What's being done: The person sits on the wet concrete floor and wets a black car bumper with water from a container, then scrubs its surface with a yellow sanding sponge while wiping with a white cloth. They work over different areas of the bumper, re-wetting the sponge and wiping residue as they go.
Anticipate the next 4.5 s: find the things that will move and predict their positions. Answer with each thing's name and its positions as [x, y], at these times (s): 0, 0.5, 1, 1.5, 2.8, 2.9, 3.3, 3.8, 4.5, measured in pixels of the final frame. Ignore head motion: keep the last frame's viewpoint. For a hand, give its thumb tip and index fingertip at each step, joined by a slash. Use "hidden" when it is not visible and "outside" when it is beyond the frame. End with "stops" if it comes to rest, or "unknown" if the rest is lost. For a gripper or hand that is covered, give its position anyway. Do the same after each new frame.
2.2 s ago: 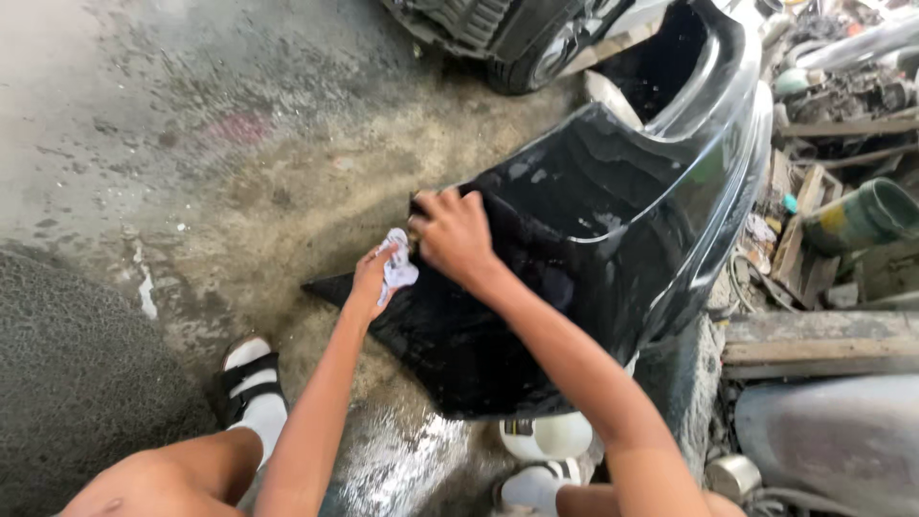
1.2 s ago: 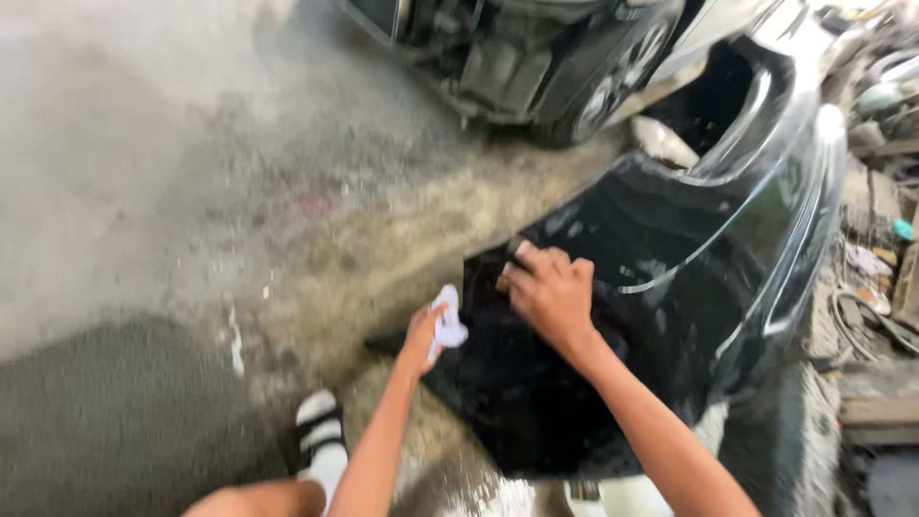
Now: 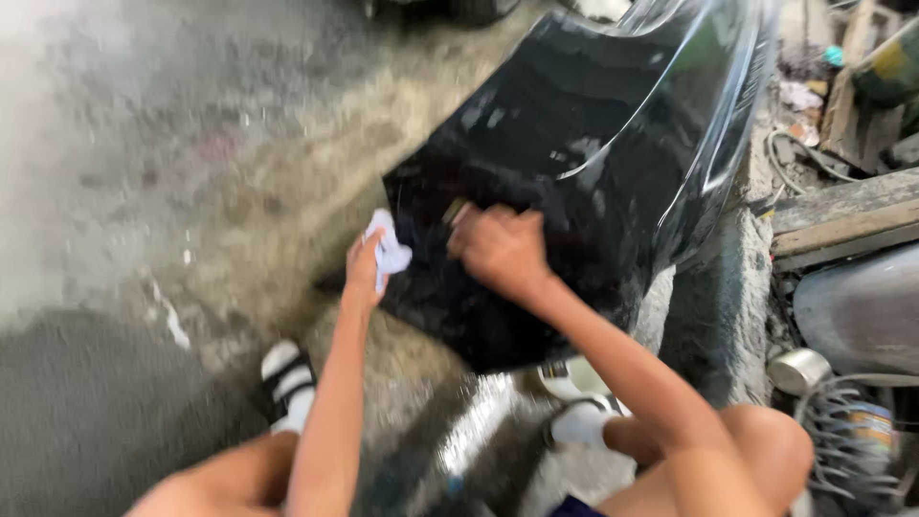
white cloth: [386, 248] [387, 250] [388, 245] [388, 247] [400, 206] [467, 223] [507, 293] [548, 273] [486, 107]
yellow and black sanding sponge: [458, 215] [494, 239] [466, 220] [488, 183] [638, 283] [605, 289] [541, 306] [589, 294] [623, 280]
black car bumper: [600, 151] [602, 151] [601, 144] [606, 143] [611, 155] [611, 155] [611, 155] [611, 155] [571, 153]
left hand: [381, 223]/[384, 218] [382, 220]/[389, 217] [388, 217]/[393, 218] [384, 218]/[390, 217] [406, 200]/[394, 189] [465, 223]/[457, 198] [523, 297]/[525, 272] [549, 285]/[547, 259] [483, 73]/[486, 66]
right hand: [462, 254]/[473, 262] [503, 267]/[490, 253] [479, 248]/[482, 232] [484, 225]/[486, 215] [618, 303]/[641, 277] [590, 315]/[608, 287] [527, 331]/[558, 311] [598, 300]/[606, 285] [620, 281]/[628, 267]

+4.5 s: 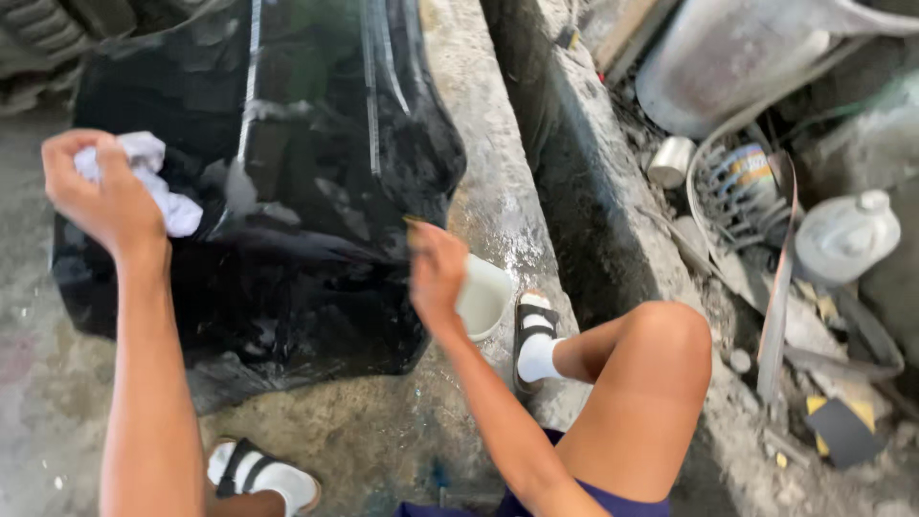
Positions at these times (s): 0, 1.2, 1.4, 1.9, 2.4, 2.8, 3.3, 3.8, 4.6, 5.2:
white cloth: [148, 177] [175, 187] [173, 189] [164, 191] [162, 200] [169, 200] [167, 199] [153, 201] [143, 205] [369, 212]
yellow and black sanding sponge: [414, 234] [443, 260] [365, 243] [395, 258] [413, 240] [401, 224] [413, 236] [450, 262] [429, 289] [395, 271]
left hand: [106, 150]/[101, 142] [141, 160]/[140, 162] [142, 160]/[139, 161] [125, 167]/[122, 163] [125, 171]/[122, 170] [132, 173]/[129, 172] [128, 167]/[123, 167] [119, 177]/[110, 176] [99, 179]/[94, 175] [365, 229]/[359, 232]
right hand: [414, 236]/[408, 221] [434, 262]/[440, 241] [387, 265]/[385, 247] [402, 279]/[394, 257] [414, 242]/[408, 215] [407, 233]/[399, 208] [419, 234]/[411, 210] [442, 271]/[445, 251] [418, 294]/[409, 280] [415, 300]/[394, 298]

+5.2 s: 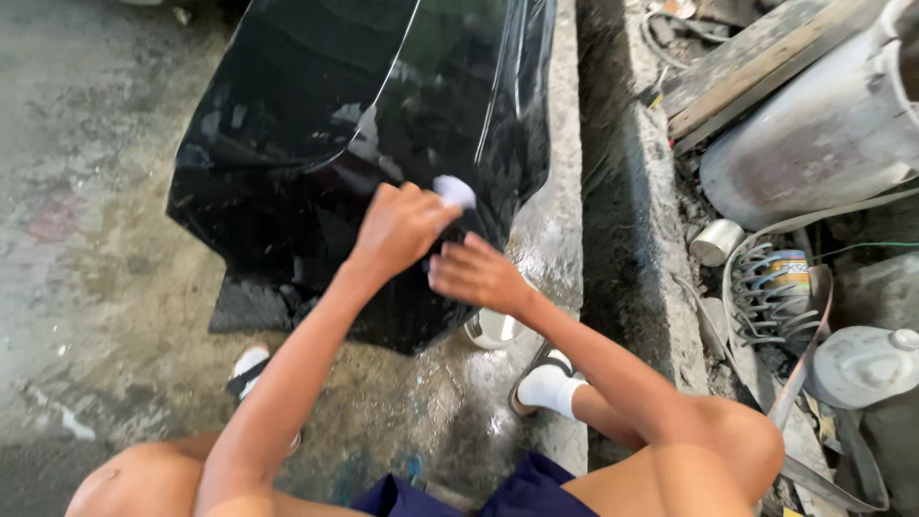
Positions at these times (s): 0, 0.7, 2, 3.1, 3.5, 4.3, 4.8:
white cloth: [451, 194] [397, 217] [338, 261] [332, 281] stops
yellow and black sanding sponge: [448, 256] [424, 287] [390, 295] [398, 220] [477, 239] [474, 273] [474, 290]
black car bumper: [391, 115] [391, 115] [393, 104] [391, 124] [369, 142] [357, 133] [358, 132]
left hand: [442, 208]/[435, 209] [385, 235]/[400, 209] [351, 269]/[338, 256] [329, 275]/[314, 268] [327, 278]/[313, 274] [321, 281]/[316, 274] [320, 277]/[308, 276]
right hand: [457, 289]/[440, 281] [428, 319]/[411, 317] [390, 319]/[373, 311] [392, 266]/[381, 257] [452, 280]/[448, 269] [466, 305]/[458, 288] [474, 312]/[478, 290]

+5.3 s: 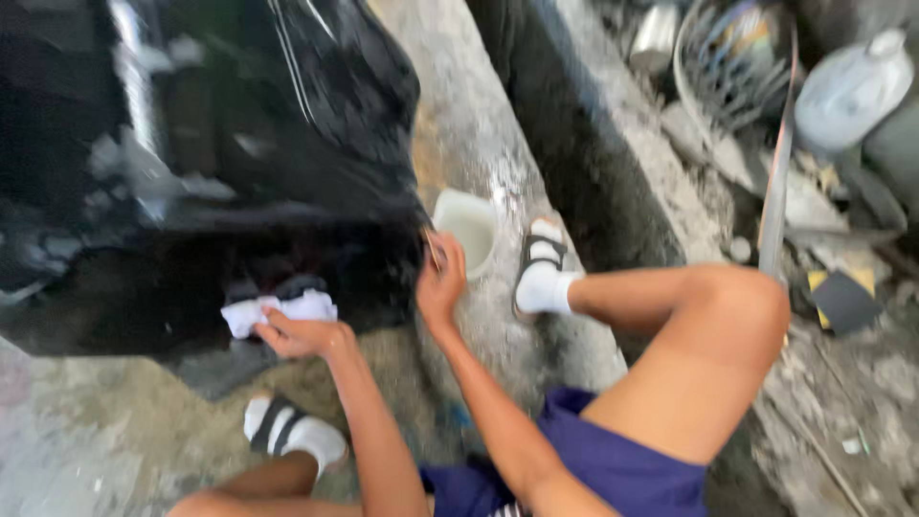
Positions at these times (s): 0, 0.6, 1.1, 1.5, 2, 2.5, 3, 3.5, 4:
white cloth: [279, 310] [280, 305] [277, 310] [365, 173] [364, 178] [369, 185] [399, 180] [454, 208] hidden
yellow and black sanding sponge: [432, 248] [436, 221] [419, 194] [407, 192] [392, 186] [406, 198] [435, 221] [472, 173] [484, 177]
black car bumper: [187, 136] [189, 120] [181, 131] [167, 126] [163, 109] [162, 124] [208, 103] [201, 83] [201, 83]
left hand: [259, 305]/[262, 300] [255, 301]/[270, 303] [260, 303]/[254, 301] [347, 190]/[352, 159] [359, 197]/[358, 165] [391, 229]/[365, 170] [392, 197]/[391, 175] [476, 212]/[472, 206] unknown
right hand: [430, 246]/[431, 226] [431, 223]/[440, 202] [412, 209]/[417, 185] [403, 206]/[407, 182] [398, 203]/[402, 178] [410, 211]/[412, 190] [432, 204]/[431, 186] [483, 153]/[481, 141] [500, 151]/[502, 144]

